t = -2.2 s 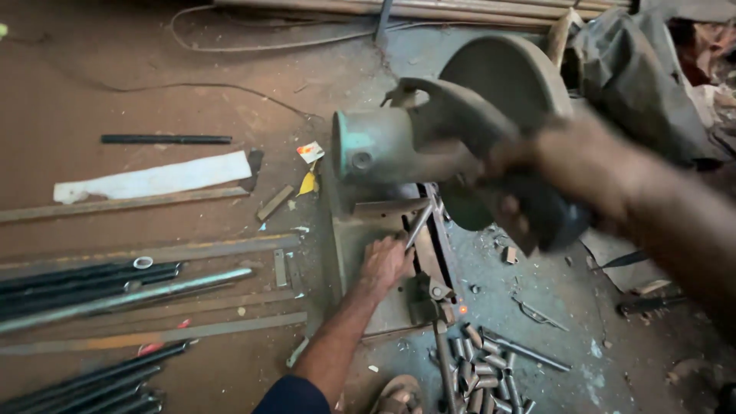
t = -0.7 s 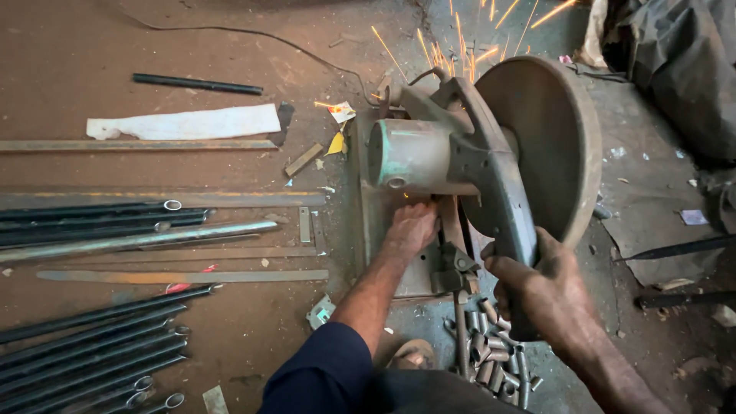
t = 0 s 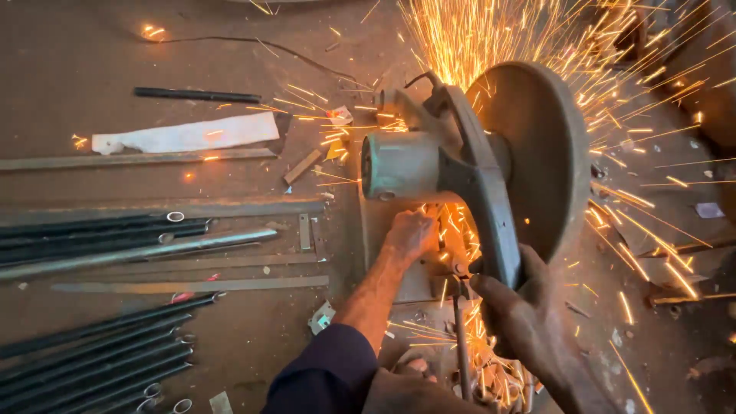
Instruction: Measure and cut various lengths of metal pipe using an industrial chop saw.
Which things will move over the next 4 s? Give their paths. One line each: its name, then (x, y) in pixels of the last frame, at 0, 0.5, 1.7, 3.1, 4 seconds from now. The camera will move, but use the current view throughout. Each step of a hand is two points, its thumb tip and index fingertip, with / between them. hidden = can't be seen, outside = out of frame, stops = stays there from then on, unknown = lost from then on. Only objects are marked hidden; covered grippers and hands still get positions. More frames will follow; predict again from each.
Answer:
green and grey chop saw: (474, 178) (480, 179) (471, 189) outside outside
short silver metal pipe: hidden hidden hidden (531, 204) (523, 181)
left hand: (421, 235)/(422, 231) (431, 228)/(428, 220) (433, 235)/(429, 224) outside outside
right hand: (475, 275)/(484, 269) (473, 274)/(483, 268) (461, 294)/(470, 272) (532, 230)/(530, 225) (508, 189)/(510, 185)

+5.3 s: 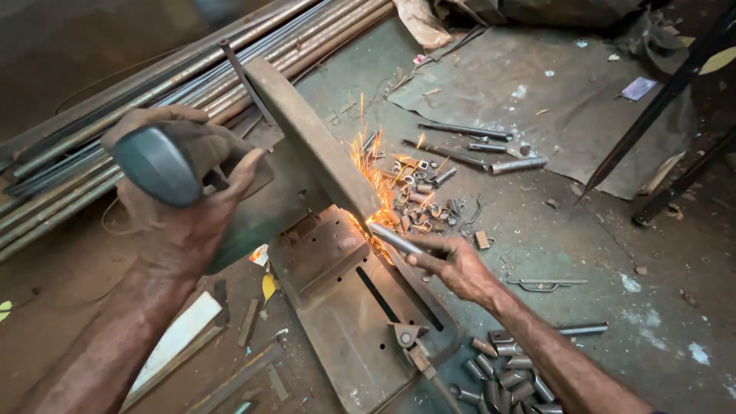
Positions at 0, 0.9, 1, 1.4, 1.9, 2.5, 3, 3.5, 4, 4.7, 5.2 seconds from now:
green and grey chop saw: (282, 178) (279, 193) (281, 195) (279, 191) (279, 186) (286, 187) (285, 180) (283, 183) (284, 186) (313, 156) (335, 193)
short silver metal pipe: (412, 250) (414, 251) (412, 249) (412, 247) (405, 259) (417, 255) (409, 261) (433, 269) (421, 270) (387, 320) (330, 355)
left hand: (258, 160)/(170, 135) (266, 178)/(198, 132) (265, 179)/(214, 136) (275, 184)/(247, 158) (267, 171)/(203, 127) (272, 165)/(226, 139) (266, 165)/(215, 126) (260, 165)/(205, 135) (261, 169)/(205, 137) (281, 236)/(197, 191) (327, 378)/(321, 362)
right hand: (410, 263)/(402, 241) (419, 253)/(403, 240) (415, 253)/(400, 239) (411, 254)/(398, 237) (402, 262)/(403, 254) (414, 253)/(410, 256) (405, 264)/(406, 259) (423, 247)/(412, 257) (406, 260)/(404, 263) (383, 304)/(379, 312) (358, 383)/(359, 372)

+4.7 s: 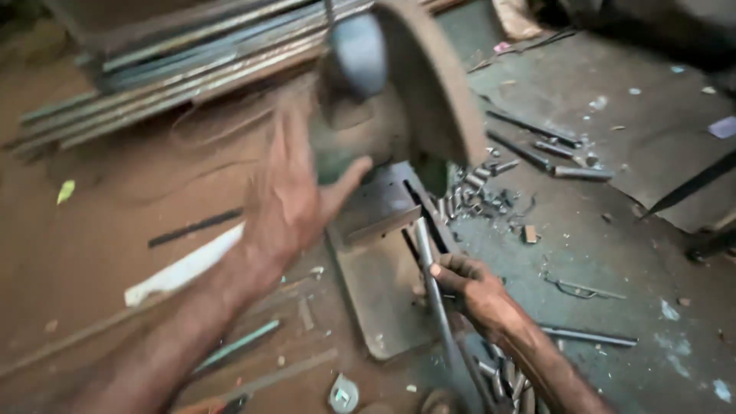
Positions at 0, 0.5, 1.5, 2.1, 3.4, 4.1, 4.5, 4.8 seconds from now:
green and grey chop saw: (385, 115) (378, 169) stops
short silver metal pipe: (435, 287) (364, 311) (365, 328) (368, 319) (369, 327) stops
round tape measure: (343, 394) (343, 394) (343, 394) (343, 394) (338, 397) (332, 403) (305, 370) (313, 367)
left hand: (369, 175)/(309, 108) (352, 333)/(348, 317) (344, 354)/(345, 330) (357, 346)/(351, 335) (361, 404)/(334, 384) (367, 403)/(360, 372) (317, 366)/(309, 361) (327, 361)/(322, 361)
right hand: (430, 273)/(421, 280) (385, 343)/(384, 335) outside/(389, 401) outside/(388, 404) outside/(379, 399) (374, 370)/(379, 367) (406, 276)/(405, 272) (407, 275)/(407, 273)

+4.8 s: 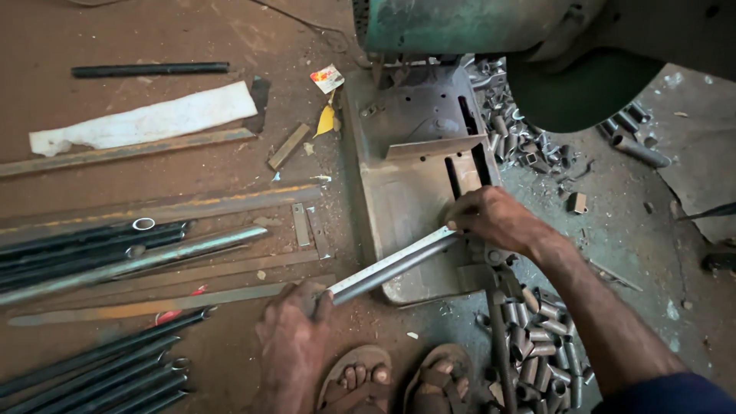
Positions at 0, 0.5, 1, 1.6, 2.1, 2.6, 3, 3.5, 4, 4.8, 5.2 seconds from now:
short silver metal pipe: (393, 270) (390, 292) (385, 272) (385, 271) (383, 268) (398, 262) (398, 262) (398, 262) (398, 261) (402, 262) (406, 260)
round tape measure: (315, 302) (291, 323) (258, 347) (273, 340) (283, 339) (332, 303) (348, 289) (347, 289) (349, 285) (351, 282) (353, 280)
left hand: (326, 296)/(316, 291) (310, 309)/(310, 304) (273, 330)/(266, 325) (290, 324)/(287, 322) (298, 319)/(295, 318) (342, 288)/(338, 284) (359, 285)/(350, 281) (356, 280)/(344, 273) (361, 279)/(352, 273) (360, 281)/(349, 267) (362, 279)/(352, 267)
right hand: (451, 224)/(447, 220) (436, 294)/(418, 269) (399, 304)/(379, 283) (406, 295)/(376, 273) (407, 282)/(369, 258) (454, 219)/(453, 217) (453, 219)/(448, 216) (460, 223)/(454, 221) (415, 347)/(407, 326) (437, 267)/(442, 258) (438, 267)/(442, 259)

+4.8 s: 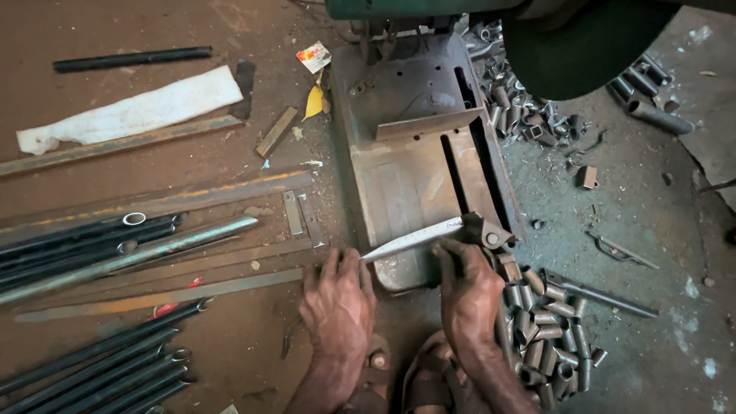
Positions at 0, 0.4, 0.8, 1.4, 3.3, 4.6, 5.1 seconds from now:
green and grey chop saw: (495, 46) (495, 46) (495, 46) (495, 46) outside (477, 108) (483, 104)
short silver metal pipe: (405, 245) (408, 244) (407, 246) (404, 245) (432, 144) hidden hidden
round tape measure: (351, 267) (352, 265) (352, 268) (349, 265) hidden (258, 342) (258, 342)
left hand: (360, 266)/(350, 251) (362, 264)/(352, 251) (363, 265)/(352, 253) (361, 266)/(350, 254) (408, 174)/(411, 146) (419, 178)/(414, 170) (424, 173)/(422, 152)
right hand: (440, 251)/(446, 242) (442, 251)/(446, 242) (437, 248)/(443, 242) (431, 245)/(438, 242) outside (525, 270)/(533, 254) (536, 268)/(543, 250)

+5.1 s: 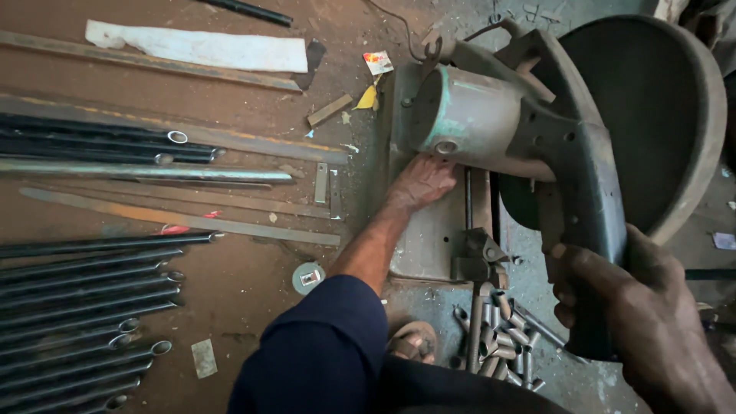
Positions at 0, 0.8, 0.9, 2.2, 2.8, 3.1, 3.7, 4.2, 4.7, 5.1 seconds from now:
green and grey chop saw: (558, 138) (547, 140) (549, 139) (535, 143) (530, 148) (598, 58) (569, 107) (535, 143) stops
short silver metal pipe: hidden hidden hidden hidden (441, 182) (470, 167) (462, 180) hidden hidden hidden
left hand: (450, 181)/(452, 164) (444, 183)/(441, 177) (445, 179)/(448, 167) (433, 187)/(436, 188) (431, 178)/(427, 178) (452, 181)/(459, 163) (457, 197)/(454, 175) (451, 198)/(457, 186) (451, 203)/(455, 194) (452, 199)/(450, 197)
right hand: (574, 255)/(573, 249) (560, 255)/(568, 242) (558, 256)/(560, 249) (519, 248)/(531, 246) (528, 258)/(534, 251) (734, 49)/(693, 78) (607, 202)/(595, 198) (550, 264)/(552, 252) (538, 266)/(544, 247) (534, 253)/(542, 250)

